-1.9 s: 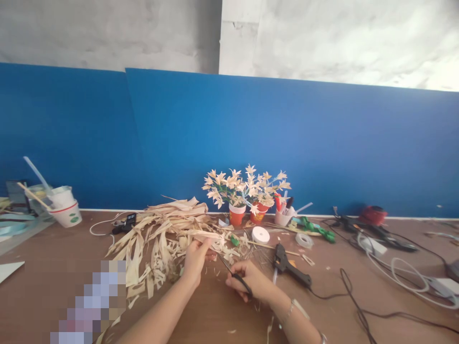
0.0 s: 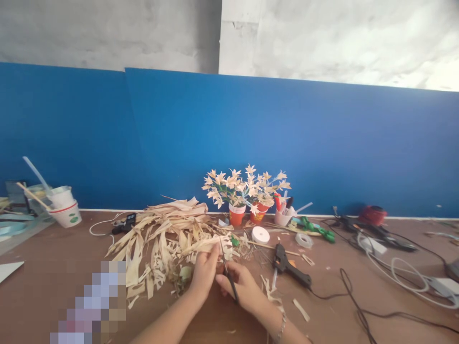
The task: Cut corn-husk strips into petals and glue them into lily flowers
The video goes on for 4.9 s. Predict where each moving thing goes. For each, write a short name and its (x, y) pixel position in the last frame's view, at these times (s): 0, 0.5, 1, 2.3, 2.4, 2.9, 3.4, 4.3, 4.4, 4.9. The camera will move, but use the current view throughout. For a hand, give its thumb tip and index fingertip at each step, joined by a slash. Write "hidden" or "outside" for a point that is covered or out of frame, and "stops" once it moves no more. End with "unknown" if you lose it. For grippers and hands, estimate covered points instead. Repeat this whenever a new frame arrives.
black-handled scissors: (227, 271) (232, 268) (231, 265) (230, 266) (232, 266) (235, 265) (233, 266) (214, 281) (214, 281) (235, 261)
wide corn-husk piece: hidden hidden (192, 239) (203, 250) (207, 253) (218, 262) (217, 261) (212, 260) (210, 258) (220, 271)
left hand: (218, 243)/(220, 259) (212, 242)/(213, 247) (187, 242)/(188, 242) (211, 253)/(206, 254) (212, 258)/(207, 260) (212, 260)/(216, 262) (213, 260)/(213, 266) (212, 256)/(216, 252) (214, 256)/(215, 250) (223, 266)/(219, 263)
right hand: (216, 280)/(222, 282) (220, 269)/(226, 275) (221, 268)/(226, 273) (218, 269)/(224, 273) (219, 269)/(223, 266) (225, 269)/(227, 268) (233, 272)/(229, 272) (226, 290)/(212, 281) (223, 290)/(212, 280) (222, 264)/(228, 257)

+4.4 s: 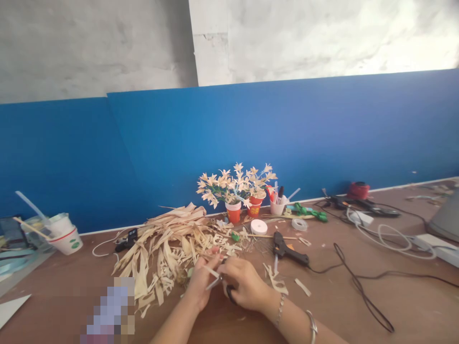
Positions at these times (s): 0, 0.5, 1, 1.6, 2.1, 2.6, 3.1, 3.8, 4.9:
black-handled scissors: (221, 277) (238, 255) (237, 257) (228, 274) (228, 273) (229, 275) (231, 278) (233, 282) (234, 285)
wide corn-husk piece: (214, 257) (225, 267) (219, 265) (208, 256) (207, 256) (208, 257) (209, 261) stops
left hand: (217, 254)/(218, 249) (227, 262)/(223, 260) (218, 251)/(218, 258) (203, 244)/(206, 256) stops
right hand: (230, 284)/(219, 277) (226, 260)/(231, 253) (224, 261)/(228, 258) (220, 285)/(223, 289) (220, 284)/(226, 289) (222, 286)/(228, 291) (225, 290)/(231, 295) (228, 296)/(234, 299) (229, 301)/(232, 301)

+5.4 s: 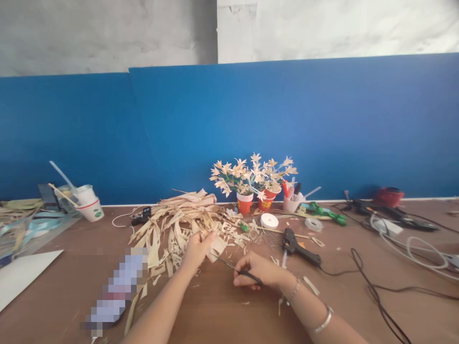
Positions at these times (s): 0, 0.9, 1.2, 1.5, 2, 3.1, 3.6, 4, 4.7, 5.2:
black-handled scissors: (239, 271) (237, 267) (236, 267) (236, 266) (236, 267) (242, 250) (242, 249) (248, 264) stops
wide corn-husk piece: (217, 248) (212, 241) (213, 241) (213, 240) (213, 240) (227, 249) (223, 247) (218, 243) (224, 249) (224, 250)
left hand: (216, 232)/(215, 238) (209, 228)/(210, 236) (210, 228)/(212, 239) (210, 227)/(212, 238) (210, 228)/(211, 239) (224, 237)/(225, 257) (223, 235)/(220, 244) (217, 232)/(214, 239) (226, 238)/(223, 244) (225, 237)/(222, 243)
right hand: (233, 285)/(236, 285) (229, 277)/(236, 281) (229, 277)/(235, 280) (227, 275)/(234, 278) (228, 276)/(234, 278) (227, 255)/(232, 248) (233, 257)/(235, 255) (246, 278)/(244, 276) stops

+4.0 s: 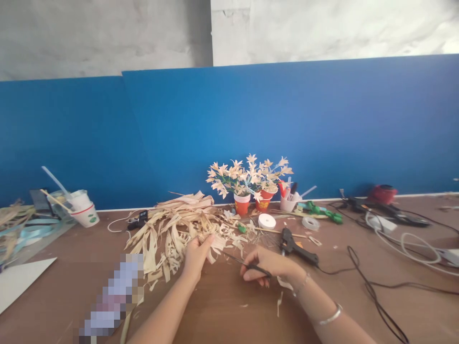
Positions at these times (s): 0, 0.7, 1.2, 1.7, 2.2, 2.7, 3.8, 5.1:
black-handled scissors: (247, 266) (244, 268) (245, 268) (245, 268) (245, 268) (238, 262) stops
left hand: (215, 234)/(212, 242) (223, 240)/(221, 246) (222, 239)/(220, 245) (223, 240)/(221, 245) (217, 236)/(213, 246) (211, 232)/(206, 245) (214, 234)/(208, 246) (215, 233)/(213, 244)
right hand: (245, 280)/(242, 278) (241, 282)/(241, 281) (242, 282)/(242, 281) (241, 283)/(242, 282) (242, 283)/(242, 280) (233, 273)/(236, 275) (227, 269)/(231, 270) (232, 274)/(239, 278)

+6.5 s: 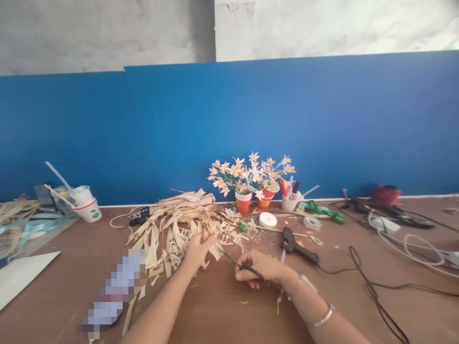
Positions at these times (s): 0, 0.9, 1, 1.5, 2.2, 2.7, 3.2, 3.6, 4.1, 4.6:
wide corn-husk piece: (214, 249) (215, 248) (216, 248) (214, 245) (214, 238) (214, 239) (214, 239) (214, 238) (213, 238) (215, 244)
right hand: (235, 278)/(239, 280) (235, 282)/(238, 282) (235, 281)/(239, 281) (234, 277)/(239, 279) (231, 271)/(237, 275) (230, 271)/(237, 276) (230, 272)/(238, 277) (228, 272)/(237, 276) (226, 273)/(234, 276) (240, 272)/(243, 275)

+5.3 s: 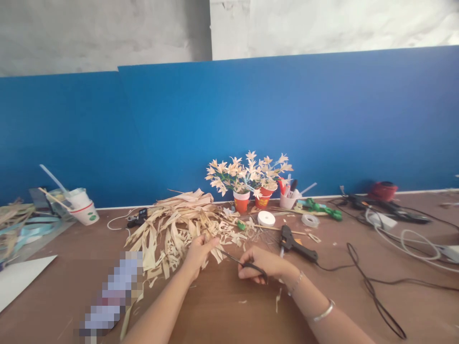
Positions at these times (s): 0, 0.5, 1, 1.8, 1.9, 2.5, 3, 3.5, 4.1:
black-handled scissors: (243, 265) (243, 265) (246, 260) (248, 241) (248, 240) (254, 235) (242, 249) (240, 258) (237, 258)
wide corn-husk piece: (216, 251) hidden hidden (207, 238) (206, 238) (204, 237) (206, 240) (209, 234) (214, 238)
right hand: (239, 277)/(241, 278) (239, 277)/(242, 278) (240, 269)/(242, 269) (240, 245)/(240, 237) (242, 245)/(241, 237) (245, 236)/(247, 232) (233, 257)/(235, 256) (233, 268)/(235, 269) (230, 270)/(234, 272)

